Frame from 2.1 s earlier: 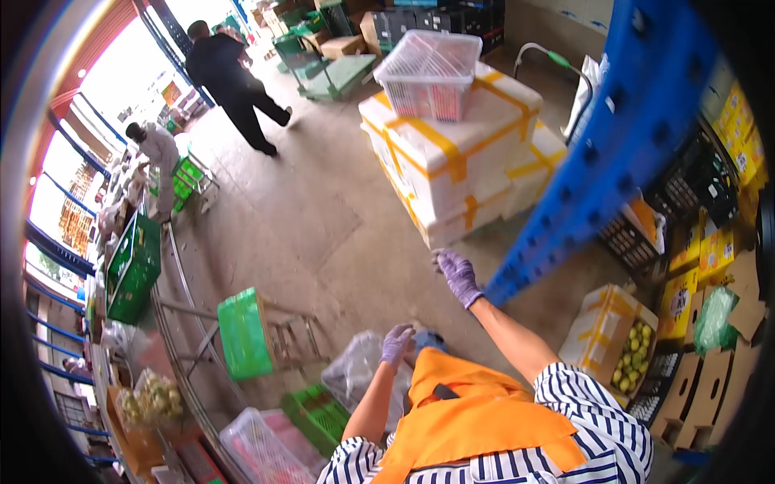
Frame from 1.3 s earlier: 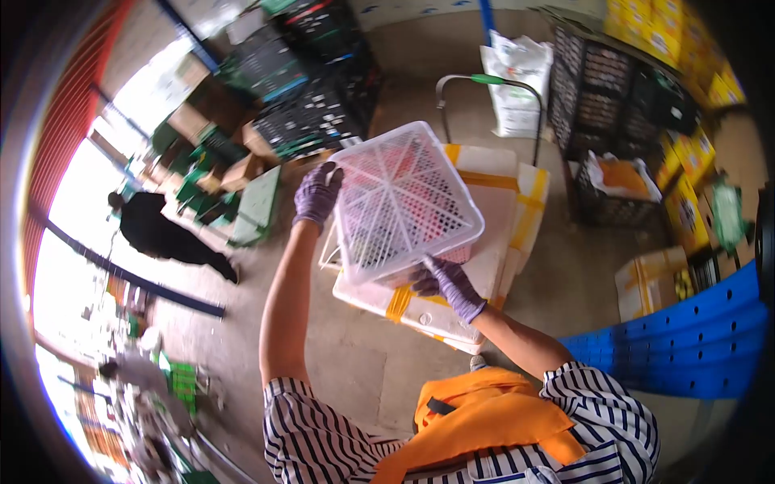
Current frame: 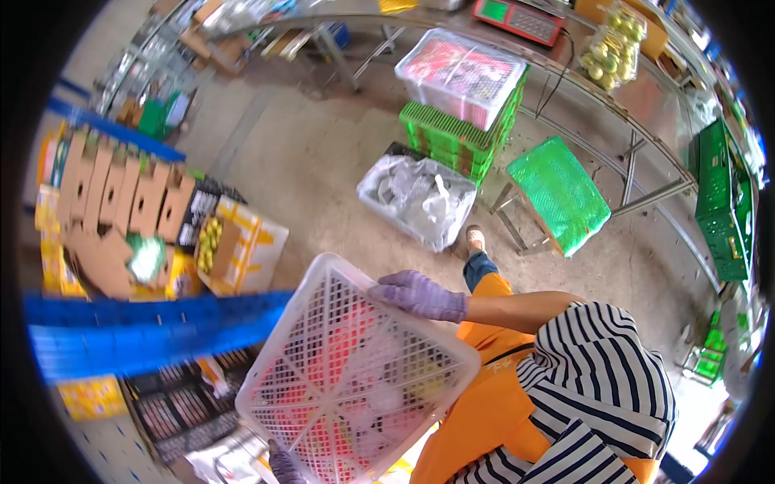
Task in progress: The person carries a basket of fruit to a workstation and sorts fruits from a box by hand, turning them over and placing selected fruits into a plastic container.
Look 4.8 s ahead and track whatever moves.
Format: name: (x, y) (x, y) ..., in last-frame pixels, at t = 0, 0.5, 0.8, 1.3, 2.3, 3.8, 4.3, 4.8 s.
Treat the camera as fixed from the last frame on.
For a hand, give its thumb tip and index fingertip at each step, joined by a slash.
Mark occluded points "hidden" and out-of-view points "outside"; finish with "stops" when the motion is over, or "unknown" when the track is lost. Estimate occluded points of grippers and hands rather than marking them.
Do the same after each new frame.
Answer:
white plastic basket of plums: (357, 375) (437, 93) (457, 47) (467, 55) (458, 41) (457, 48) (458, 39) (458, 39)
white lattice basket lid: (351, 375) (449, 64) (463, 31) (466, 38) (456, 30) (422, 76) hidden hidden
red and brown paper cover sheet: hidden hidden hidden hidden hidden (456, 25) (414, 73) (422, 69)
left hand: (271, 406)/(279, 401) (343, 67)/(342, 79) (398, 13)/(393, 23) (405, 15)/(406, 24) (416, 12)/(419, 16) (423, 16)/(418, 18) (305, 121)/(315, 127) (356, 32)/(363, 32)
right hand: (374, 290)/(373, 294) (523, 53)/(513, 61) (527, 36)/(521, 42) (527, 36)/(537, 39) (444, 10)/(467, 9) (275, 183)/(281, 186) (306, 138)/(314, 137) (450, 61)/(465, 69)

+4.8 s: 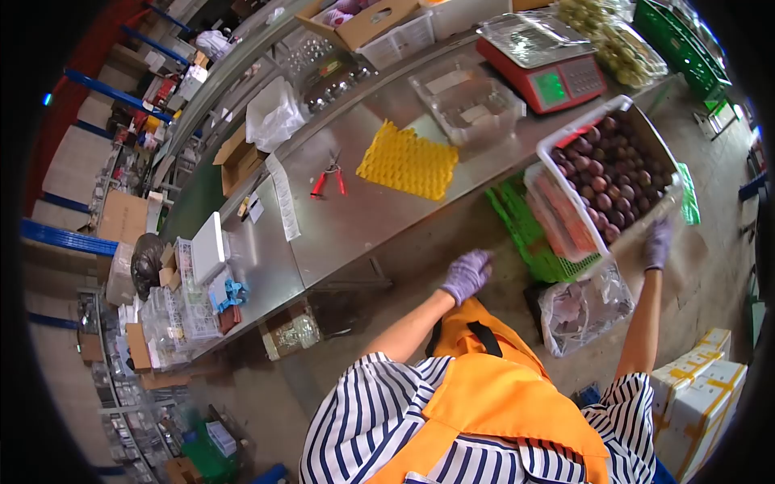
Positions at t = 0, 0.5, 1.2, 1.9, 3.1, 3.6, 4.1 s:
yellow foam net sheet: (407, 161) (395, 134) stops
red-handled shears: (329, 175) (329, 175) (338, 178) (386, 134) (405, 144) (394, 148) (399, 151)
left hand: (489, 266)/(492, 257) (419, 150)/(404, 137) (360, 184)/(355, 189) (383, 154)/(385, 149) (275, 127)/(277, 122) (257, 122)/(247, 118) (249, 151)/(245, 152)
right hand: (671, 222)/(680, 218) (622, 147)/(634, 131) (478, 144)/(473, 141) (399, 135)/(396, 131) (412, 150)/(414, 146) (400, 152)/(400, 148) (403, 155)/(406, 150)

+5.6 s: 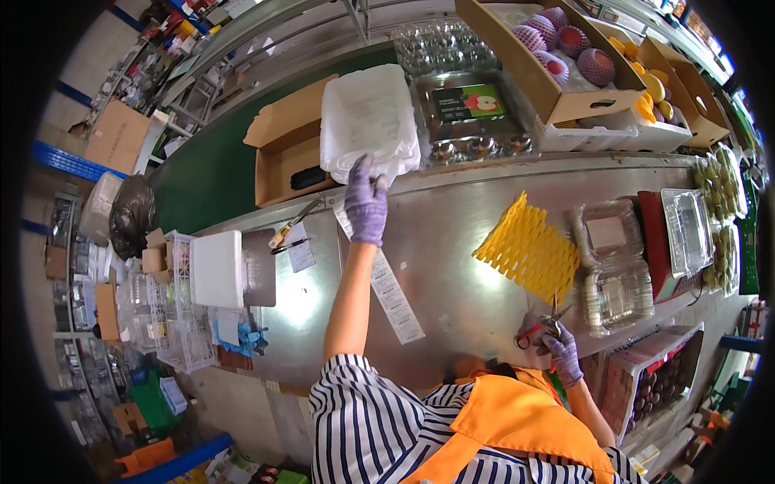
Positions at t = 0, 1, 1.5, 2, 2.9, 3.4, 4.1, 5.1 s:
yellow foam net sheet: (527, 250) (472, 201) (466, 209) stops
red-handled shears: (545, 324) (540, 318) (511, 277) (458, 226) stops
clear plastic clamshell container: (613, 266) (613, 266) (613, 266) (613, 266) (613, 266) (613, 266) (613, 266) (624, 281)
long white paper strip: (380, 273) (377, 271) (377, 271) (374, 270) (373, 278) (371, 279) (387, 285) (421, 277)
left hand: (383, 178)/(371, 160) (432, 225)/(424, 221) (497, 283)/(496, 268) (409, 266)/(389, 244) (298, 259)/(289, 239) (355, 282)/(351, 270) (385, 296)/(377, 284) (625, 343)/(631, 330)
right hand: (547, 336)/(542, 321) (545, 332)/(540, 316) (528, 300)/(524, 285) (529, 319)/(517, 311) (527, 321)/(522, 313) (531, 323)/(524, 317) (537, 334)/(531, 326) (640, 383)/(642, 374)

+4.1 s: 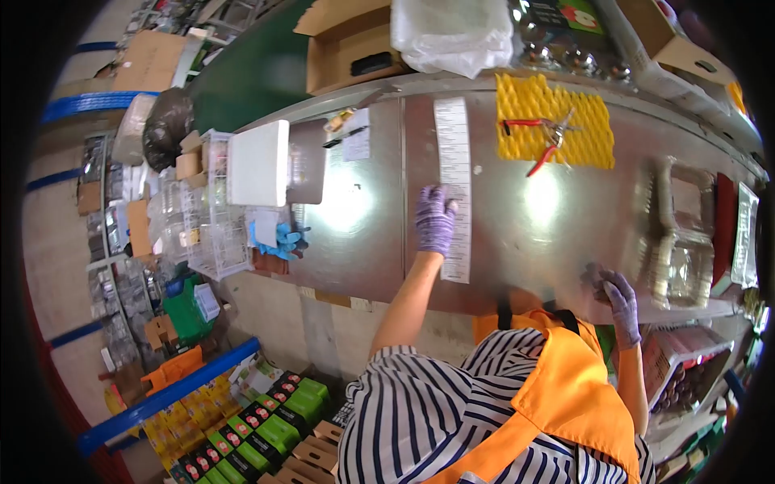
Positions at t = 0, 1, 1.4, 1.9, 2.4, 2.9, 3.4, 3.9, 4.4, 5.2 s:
clear plastic clamshell container: (684, 235) (685, 245) (673, 243) (656, 232) (693, 267) stops
long white paper strip: (455, 190) (515, 189) stops
purple plum: hidden hidden hidden hidden (697, 363) (696, 392) (694, 376) (690, 382) (693, 379) hidden
purple plum: hidden hidden hidden hidden hidden hidden (690, 386) (689, 389) (684, 376) (674, 390)
left hand: (452, 203)/(445, 187) (680, 327)/(687, 315) (678, 319)/(681, 307) (662, 301)/(671, 291) (703, 349)/(709, 340) (693, 395)/(695, 387) (699, 374)/(690, 379) (697, 381)/(691, 383) (704, 376)/(698, 377) (665, 390)/(676, 386)
right hand: (610, 284)/(603, 273) (679, 377)/(683, 368) (669, 380)/(679, 372) (666, 378)/(676, 370) (688, 365)/(697, 362) (688, 398)/(700, 396) (687, 390)/(695, 384) (684, 393)/(693, 388) (679, 380)/(686, 374) (680, 399)/(672, 391)

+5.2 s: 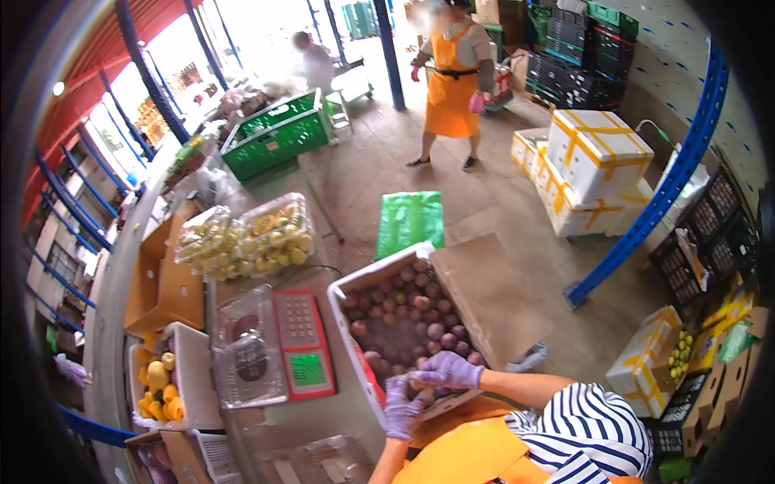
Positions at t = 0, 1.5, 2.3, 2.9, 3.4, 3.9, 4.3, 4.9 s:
purple plum: (418, 381) (412, 388) (409, 386) (404, 396) (393, 391) (369, 399) (236, 362) (250, 371)
purple plum: hidden hidden hidden (374, 352) (401, 333) (370, 377) (302, 374) (239, 365)
left hand: (428, 388)/(414, 377) (420, 383)/(417, 383) (418, 382)/(415, 379) (414, 391)/(410, 391) (399, 388)/(406, 373) (344, 391)/(354, 364) (245, 360)/(224, 346) (423, 370)/(416, 345)
right hand: (416, 379)/(421, 380) (420, 398)/(408, 379) (419, 395)/(409, 375) (379, 367)/(366, 348) (405, 321)/(395, 346) (415, 359)/(406, 342) (460, 343)/(455, 336) (462, 343)/(460, 338)

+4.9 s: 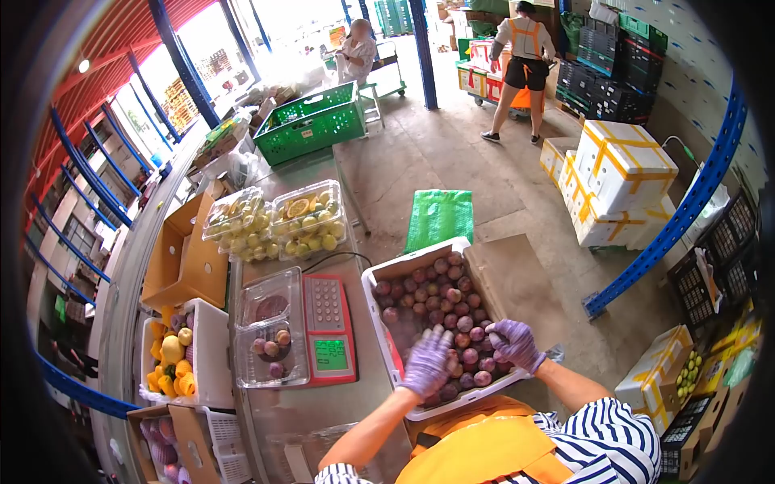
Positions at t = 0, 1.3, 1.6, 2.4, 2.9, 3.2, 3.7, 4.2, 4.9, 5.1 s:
reddish plum: hidden (438, 352) (436, 350) (435, 376) (429, 373) (426, 381) stops
reddish plum: hidden hidden hidden (458, 336) (436, 350) (426, 363) (438, 368) (438, 366) stops
reddish plum: hidden hidden hidden hidden hidden (461, 323) (455, 330) (439, 350) (426, 368) (420, 366)
reddish plum: hidden hidden hidden hidden hidden (460, 339) (460, 339) (460, 339) (450, 343) (435, 345)
left hand: (450, 360)/(446, 335) (442, 355)/(436, 340) (430, 346)/(434, 339) (434, 350)/(452, 353) (429, 355)/(435, 339) (423, 356)/(430, 351) (432, 346)/(451, 351) (432, 351)/(443, 346) (425, 350)/(446, 341) (412, 348)/(431, 338)
right hand: (492, 335)/(491, 330) (467, 352)/(463, 347) (470, 366)/(471, 352) (467, 336)/(456, 329) (466, 330)/(460, 316) (464, 331)/(460, 317) (461, 323)/(450, 329) (460, 335)/(457, 319) (460, 336)/(452, 322) (460, 339)/(458, 329)

